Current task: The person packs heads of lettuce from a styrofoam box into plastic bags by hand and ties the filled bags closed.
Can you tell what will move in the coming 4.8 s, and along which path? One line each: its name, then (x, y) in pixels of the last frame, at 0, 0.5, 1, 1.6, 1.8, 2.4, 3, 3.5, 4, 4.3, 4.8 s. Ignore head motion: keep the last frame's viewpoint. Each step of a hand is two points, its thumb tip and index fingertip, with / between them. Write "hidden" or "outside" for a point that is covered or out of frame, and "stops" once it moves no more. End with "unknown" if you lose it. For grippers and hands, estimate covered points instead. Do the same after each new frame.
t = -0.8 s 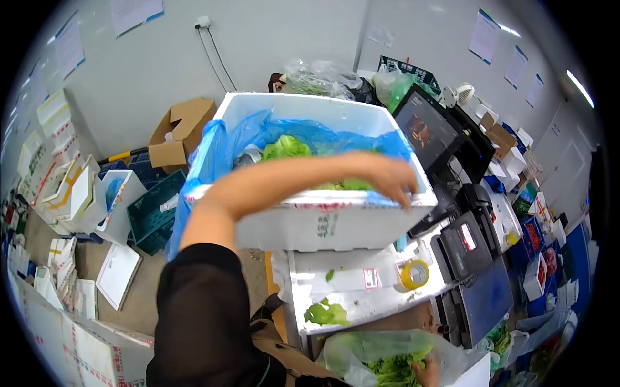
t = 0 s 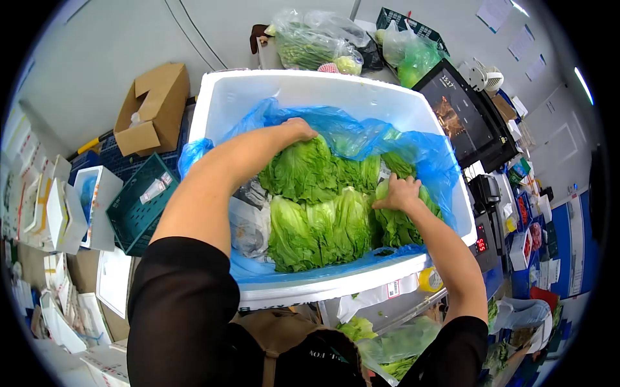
leafy green lettuce head: (302, 169) (338, 144) (503, 341) (413, 349) (414, 347) (411, 352) hidden hidden hidden hidden hidden
plump pale green lettuce head: (397, 219) (401, 187) (497, 323) (421, 374) (419, 365) (415, 363) hidden hidden hidden hidden hidden
left hand: (315, 134)/(297, 132) (347, 123)/(358, 69) (555, 321)/(553, 306) (450, 356)/(445, 354) (446, 363)/(444, 353) (466, 368)/(462, 366) (361, 190)/(349, 188) (329, 197)/(310, 191) (323, 196)/(318, 195) (322, 192)/(317, 194) (319, 196)/(315, 196)
right hand: (375, 206)/(394, 180) (419, 179)/(435, 145) (521, 331)/(537, 303) (441, 374)/(443, 371) (439, 358)/(445, 363) (430, 355)/(438, 357) (479, 307)/(481, 293) (364, 195)/(365, 186) (359, 190)/(363, 188) (374, 195)/(377, 200) (382, 194)/(374, 192)

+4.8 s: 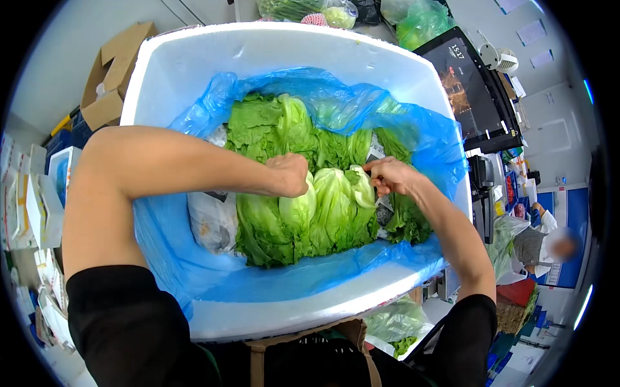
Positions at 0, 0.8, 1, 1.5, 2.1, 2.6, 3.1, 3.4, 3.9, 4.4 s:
bunch of three lettuce heads: (329, 210) (334, 213) (339, 216) (435, 156) (453, 379) (401, 380) (361, 359) (368, 359) stops
clear plastic bag of lettuce: (395, 326) (395, 326) (395, 326) (395, 326) (395, 326) (395, 326) (395, 326) (375, 345) (383, 367) (384, 379)
left hand: (295, 184)/(290, 184) (292, 209)/(301, 180) (297, 207)/(307, 176) (454, 104)/(442, 66) (461, 386)/(462, 373) (386, 372)/(384, 357) (337, 357)/(340, 353) (335, 352)/(337, 349) outside outside
right hand: (372, 179)/(362, 173) (362, 217)/(366, 164) (364, 213)/(366, 166) (477, 177)/(493, 131) (482, 378)/(499, 350) (417, 366)/(415, 346) (350, 333)/(341, 324) (346, 358)/(343, 346) (350, 365)/(342, 348) (349, 360)/(346, 353)

